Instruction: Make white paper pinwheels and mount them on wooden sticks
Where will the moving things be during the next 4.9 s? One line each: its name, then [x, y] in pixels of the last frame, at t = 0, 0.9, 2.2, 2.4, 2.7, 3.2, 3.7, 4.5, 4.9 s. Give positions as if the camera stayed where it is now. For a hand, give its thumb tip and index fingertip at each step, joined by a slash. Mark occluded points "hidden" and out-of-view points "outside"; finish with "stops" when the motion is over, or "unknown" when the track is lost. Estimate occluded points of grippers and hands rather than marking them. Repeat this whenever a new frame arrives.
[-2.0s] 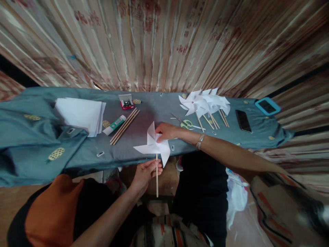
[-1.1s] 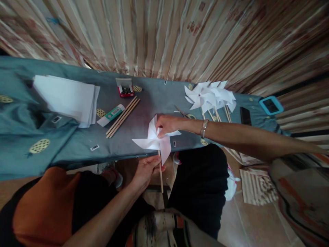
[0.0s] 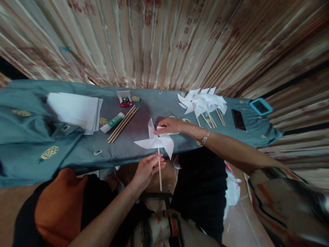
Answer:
white paper pinwheel on wooden stick: [158, 139] [164, 107] [170, 108] [172, 108] [169, 106] [164, 103] [166, 103] [170, 108] [167, 106]
left hand: [164, 155]/[163, 155] [171, 125]/[168, 126] [171, 132]/[166, 130] [171, 133]/[167, 131] [169, 130]/[166, 129] [167, 127]/[164, 125] [167, 127]/[166, 127] [170, 132]/[166, 131] [167, 129]/[164, 127]
right hand: [154, 135]/[161, 135] [191, 103]/[185, 103] [197, 103]/[195, 101] [190, 106]/[189, 104] [185, 109]/[184, 111] [176, 116]/[174, 124] [168, 124]/[166, 130] [186, 110]/[186, 109] [180, 114]/[180, 113]

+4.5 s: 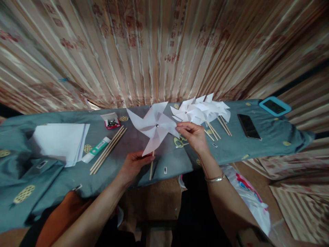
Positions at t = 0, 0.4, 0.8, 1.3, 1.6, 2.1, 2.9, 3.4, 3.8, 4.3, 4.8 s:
white paper pinwheel on wooden stick: [157, 128] [152, 126] [150, 125] [151, 125] [155, 129] [157, 129] [150, 126] [149, 126] [149, 125] [140, 115] [181, 105]
left hand: [157, 158]/[155, 154] [154, 154]/[152, 150] [154, 153]/[153, 149] [155, 154]/[154, 151] [156, 158]/[154, 154] [156, 159]/[155, 155] [155, 155]/[153, 151] [155, 155]/[153, 153] [154, 154]/[152, 150] [149, 146]/[147, 141] [141, 150]/[139, 141]
right hand: [175, 129]/[176, 126] [167, 136]/[170, 132] [161, 141]/[163, 137] [155, 144]/[157, 144] [178, 125]/[178, 124] [174, 129]/[176, 123] [162, 138]/[164, 132] [155, 144]/[157, 139] [151, 147]/[152, 143] [146, 154]/[147, 154] [186, 132]/[187, 136]

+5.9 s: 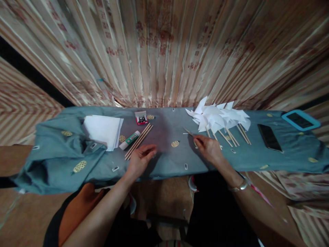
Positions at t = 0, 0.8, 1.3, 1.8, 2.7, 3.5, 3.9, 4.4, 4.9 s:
square white paper sheet: [103, 130] [103, 130] [103, 130] [103, 130] [104, 132] [100, 130] [100, 131] [111, 134] [169, 150]
left hand: [157, 151]/[156, 148] [126, 148]/[130, 145] [137, 157]/[142, 157] unknown
right hand: [195, 140]/[193, 140] [151, 135]/[147, 136] [104, 139]/[104, 143] [77, 150]/[86, 156] [117, 120]/[118, 121] [115, 127]/[119, 129] [115, 126]/[119, 127] [135, 133]/[138, 134] [187, 163]/[181, 159]

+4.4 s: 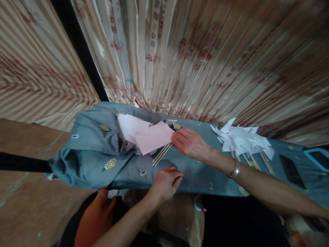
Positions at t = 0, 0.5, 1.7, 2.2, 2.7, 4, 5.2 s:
square white paper sheet: [154, 137] [201, 164] [204, 160] [205, 160] [204, 160] [204, 160] [209, 162]
left hand: [180, 177]/[185, 180] [184, 171]/[188, 161] [201, 183]/[207, 170] [202, 183]/[205, 170] stops
right hand: [174, 140]/[174, 142] [218, 182]/[210, 176] [214, 163]/[213, 165] [215, 163]/[214, 165] [214, 162]/[214, 164] [213, 161]/[211, 160] [220, 179]/[226, 165]

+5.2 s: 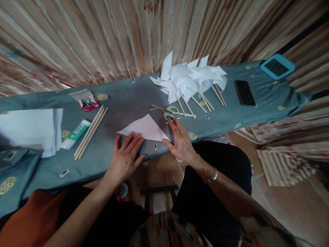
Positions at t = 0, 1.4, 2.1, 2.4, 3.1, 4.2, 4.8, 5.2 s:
square white paper sheet: [146, 128] [146, 130] [144, 127] [143, 126] [140, 138] [131, 146] stops
green-handled scissors: [167, 111] [164, 112] [163, 108] [168, 107] [152, 117] [162, 146] [160, 146] [159, 145]
left hand: [144, 153]/[145, 139] [124, 138]/[125, 130] [128, 133]/[128, 129] [125, 134]/[126, 134] [125, 133]/[124, 119] [135, 136]/[132, 133] stops
right hand: [164, 139]/[168, 122] [168, 116]/[165, 110] [163, 114]/[161, 108] [164, 111]/[162, 103] [149, 128]/[146, 117] [159, 161]/[160, 149] [157, 158]/[160, 150] [157, 156]/[159, 150]

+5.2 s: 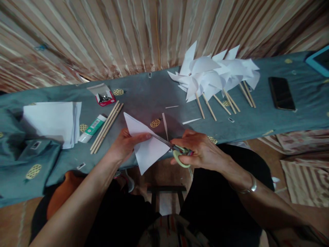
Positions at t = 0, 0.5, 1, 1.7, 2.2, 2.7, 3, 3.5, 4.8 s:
square white paper sheet: [145, 144] [148, 145] [147, 144] [150, 147] [152, 149] stops
left hand: [151, 136]/[149, 132] [154, 139]/[152, 134] [154, 139]/[151, 133] [157, 141]/[154, 135] [160, 144]/[157, 139] [162, 146]/[160, 141] [162, 146]/[159, 141] [162, 146]/[160, 141] [155, 132]/[153, 131]
right hand: [173, 160]/[174, 153] [171, 163]/[172, 150] [171, 160]/[171, 152] [170, 159]/[168, 151] [168, 160]/[167, 148] [168, 160]/[168, 148] [167, 159]/[168, 151] [168, 161]/[168, 150] [163, 158]/[168, 146]

